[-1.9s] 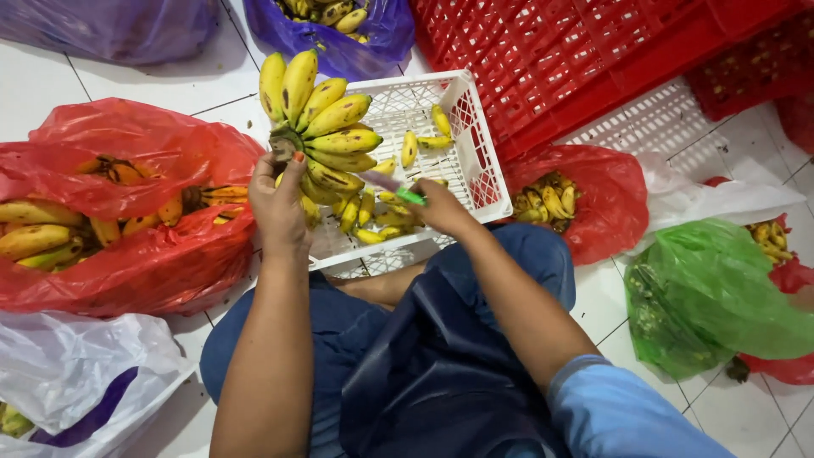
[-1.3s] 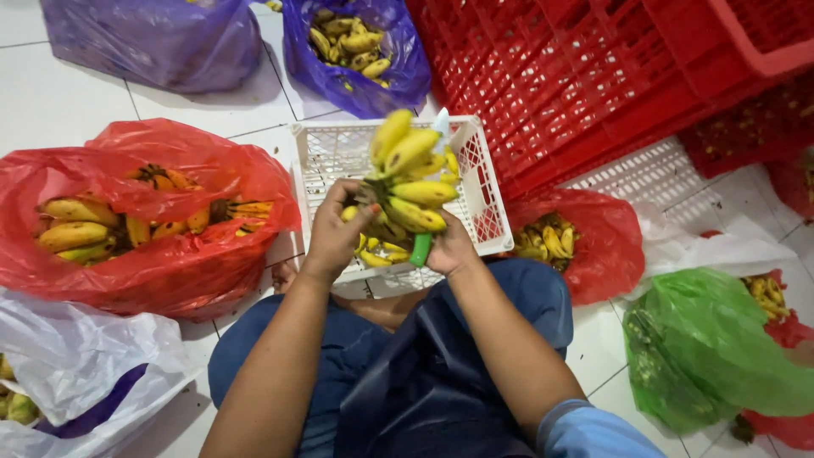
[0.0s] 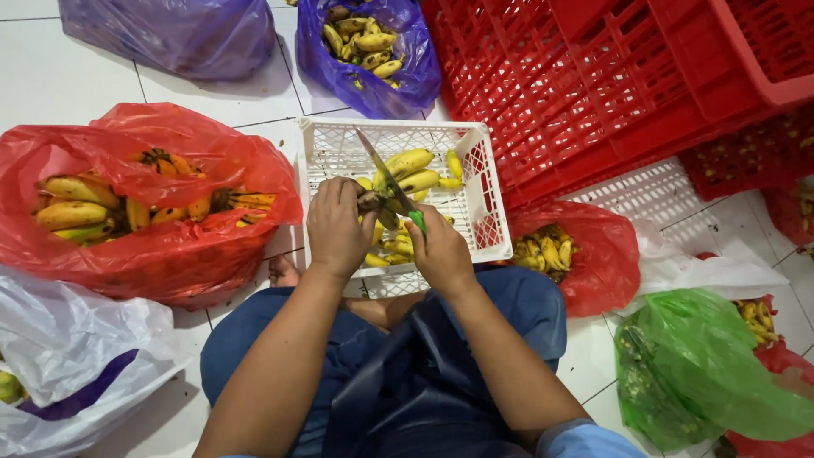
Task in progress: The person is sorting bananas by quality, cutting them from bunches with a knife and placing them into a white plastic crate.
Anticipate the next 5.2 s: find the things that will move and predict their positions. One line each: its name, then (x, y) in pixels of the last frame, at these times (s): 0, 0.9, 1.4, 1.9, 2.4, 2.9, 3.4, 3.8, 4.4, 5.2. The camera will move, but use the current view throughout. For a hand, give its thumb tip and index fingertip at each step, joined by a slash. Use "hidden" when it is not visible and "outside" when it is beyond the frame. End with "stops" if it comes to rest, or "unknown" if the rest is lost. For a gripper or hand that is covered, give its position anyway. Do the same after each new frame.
green-handled knife: (393, 183) (422, 178) (431, 173) (430, 176) (440, 168) (496, 186) (387, 182) (420, 182) (394, 177) (367, 175)
bunch of yellow bananas on a stem: (388, 191) (386, 194) (385, 190) (384, 192) (380, 183) (354, 164) (371, 168) (367, 171) (371, 172) (361, 177)
left hand: (372, 217)/(360, 198) (372, 215)/(358, 198) (369, 216)/(356, 198) (368, 218)/(355, 199) (368, 211)/(350, 195) (347, 191)/(323, 185) (362, 190)/(337, 187) stops
right hand: (408, 224)/(410, 208) (415, 217)/(418, 210) (424, 219)/(423, 215) (417, 218)/(424, 208) (433, 209)/(431, 208) (491, 220)/(487, 217) (399, 233)/(402, 210) (418, 231)/(425, 214) (395, 224)/(400, 210) (380, 223)/(384, 216)

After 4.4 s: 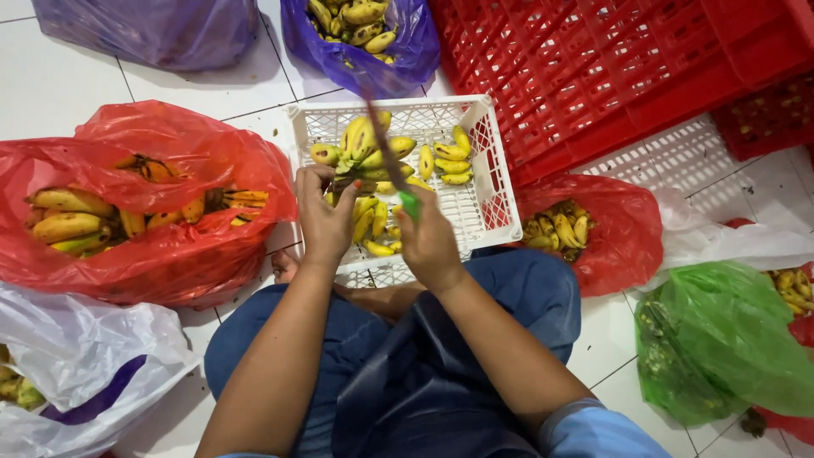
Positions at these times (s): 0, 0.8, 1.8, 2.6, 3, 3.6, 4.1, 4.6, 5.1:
green-handled knife: (389, 159) (361, 159) (381, 125) (471, 175) (423, 190) (449, 161) (404, 165) (366, 160) (364, 162)
bunch of yellow bananas on a stem: (365, 155) (355, 161) (402, 192) (365, 161) (390, 175) (408, 177) (356, 161) (352, 158) (347, 156)
left hand: (359, 182)/(333, 179) (358, 179)/(333, 176) (402, 219)/(391, 200) (361, 175)/(333, 172) (365, 180)/(353, 175) (385, 194)/(374, 195) (354, 182)/(340, 185) (352, 182)/(334, 176) (351, 180)/(335, 175)
right hand: (392, 210)/(398, 194) (377, 209)/(382, 201) (386, 165)/(398, 138) (464, 195)/(472, 202) (425, 190)/(408, 189) (446, 177)/(440, 167) (409, 206)/(413, 196) (382, 192)/(387, 194) (382, 197)/(385, 200)

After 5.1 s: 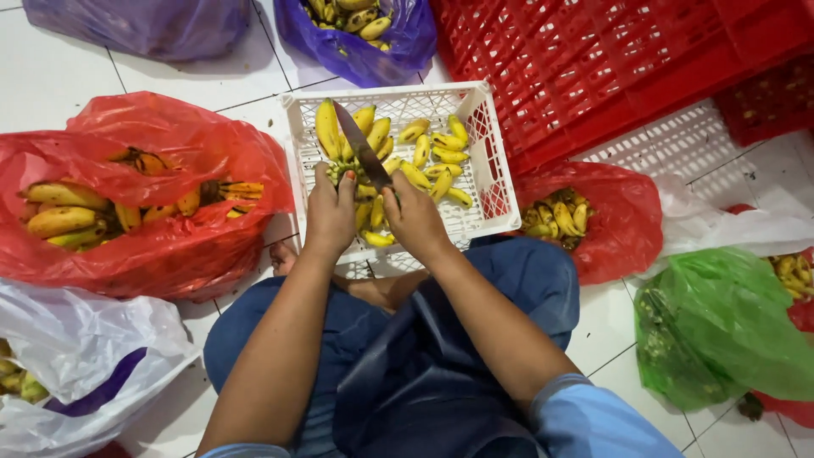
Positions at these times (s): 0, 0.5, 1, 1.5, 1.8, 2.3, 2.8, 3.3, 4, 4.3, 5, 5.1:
green-handled knife: (368, 156) (364, 164) (367, 165) (365, 162) (403, 157) (374, 153) (385, 156) (404, 156) (425, 185) (427, 220) (425, 215) (440, 213)
bunch of yellow bananas on a stem: (350, 150) (367, 164) (370, 164) (365, 168) (361, 166) (356, 161) (364, 167) (372, 171) (389, 196) (394, 229) stops
left hand: (354, 174)/(338, 169) (364, 195)/(347, 179) (363, 196)/(348, 179) (365, 195)/(349, 179) (358, 188)/(341, 176) (349, 183)/(336, 176) (355, 187)/(344, 178) (368, 195)/(355, 184) (387, 216)/(378, 213) (395, 252)/(386, 248) (400, 250)/(389, 242) (401, 248)/(392, 240)
right hand: (385, 191)/(389, 194) (393, 191)/(402, 196) (389, 199)/(395, 202) (390, 198)/(395, 197) (413, 184)/(410, 192) (386, 188)/(391, 190) (397, 186)/(400, 193) (406, 189)/(405, 195) (435, 214)/(435, 213) (442, 249)/(446, 246) (443, 247)/(446, 249) (450, 240)/(452, 239)

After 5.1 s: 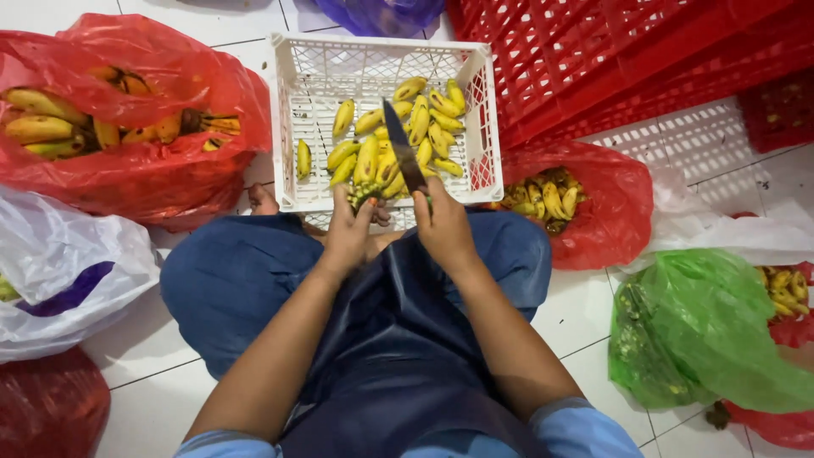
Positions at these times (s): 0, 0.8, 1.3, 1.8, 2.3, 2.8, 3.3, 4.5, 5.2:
green-handled knife: (408, 163) (401, 167) (427, 166) (373, 188) (370, 202) (372, 186) (354, 188) (420, 199) (605, 229)
bunch of yellow bananas on a stem: (370, 179) (371, 177) (356, 176) (371, 199) (365, 204) (344, 209) (337, 208) (370, 221) (588, 216)
yellow banana with dark blemishes: hidden hidden hidden hidden hidden hidden hidden (346, 150) (365, 147)
left hand: (369, 199)/(361, 190) (355, 206)/(364, 191) (350, 196)/(341, 180) (366, 220)/(354, 209) (360, 222)/(349, 211) (349, 219)/(341, 208) (339, 216)/(334, 207) (385, 231)/(370, 215) (368, 167)/(361, 142)
right hand: (415, 193)/(419, 193) (411, 196)/(412, 199) (425, 186)/(423, 192) (390, 213)/(398, 214) (385, 220)/(394, 221) (386, 212)/(396, 214) (365, 212)/(375, 210) (408, 224)/(416, 210) (606, 219)/(604, 222)

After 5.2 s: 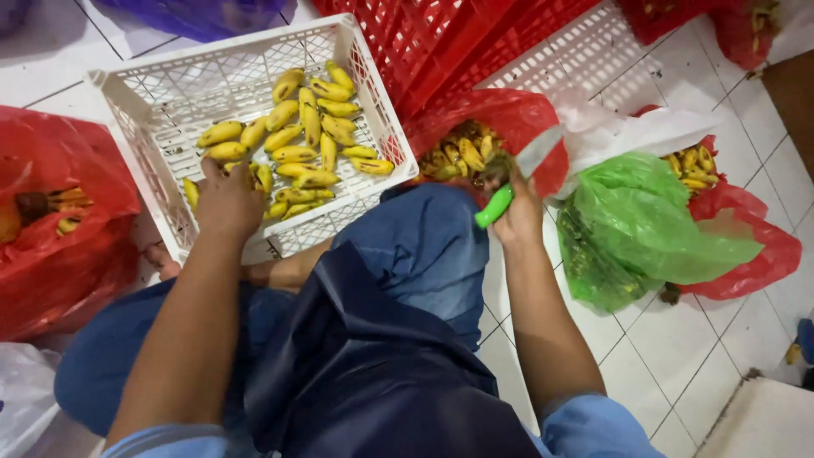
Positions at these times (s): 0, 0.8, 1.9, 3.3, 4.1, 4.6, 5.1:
green-handled knife: (518, 177) (488, 174) (455, 173) (502, 178) (210, 166) (129, 144) (138, 140)
yellow banana with dark blemishes: (247, 176) (244, 162) (225, 160) (468, 160) stops
small yellow banana: (338, 130) (338, 130) (338, 130) (338, 130) (338, 130) (326, 135) (424, 125)
left hand: (262, 193)/(245, 169) (231, 162)/(233, 137) (204, 151)/(240, 153) (354, 205)/(357, 212) (237, 174)/(242, 169) (148, 156)/(152, 146) (151, 150)/(149, 139)
right hand: (515, 167)/(515, 170) (481, 181)/(475, 190) (450, 188)/(447, 177) (507, 181)/(492, 185) (236, 209)/(229, 174) (329, 140)/(334, 127) (431, 126)/(435, 121)

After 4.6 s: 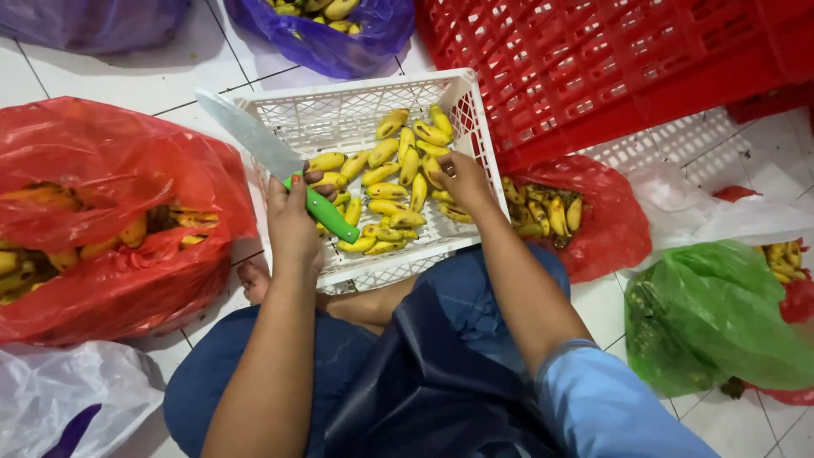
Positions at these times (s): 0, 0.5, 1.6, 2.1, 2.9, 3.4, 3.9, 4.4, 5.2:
green-handled knife: (280, 165) (284, 162) (259, 168) (258, 168) (255, 165) (251, 170) (274, 177) (314, 191) (303, 194)
small yellow banana: (432, 172) (536, 180) (538, 190) stops
small yellow banana with brown streaks: (457, 214) (457, 214) hidden (450, 205) (426, 160) (421, 171) (435, 171) (445, 159) (445, 159)
left hand: (294, 179)/(297, 170) (294, 173)/(292, 161) (275, 175)/(278, 165) (274, 174)/(276, 161) (271, 171)/(274, 165) (271, 179)/(268, 174) (282, 183)/(284, 182) (327, 205)/(332, 210) (308, 193)/(312, 201)
right hand: (434, 177)/(440, 165) (545, 183)/(544, 176) (451, 217)/(451, 186) (435, 198)/(448, 171) (427, 177)/(427, 149) (431, 170)/(425, 158) (442, 159)/(436, 154) (446, 172)/(443, 163) (443, 171)/(438, 166)

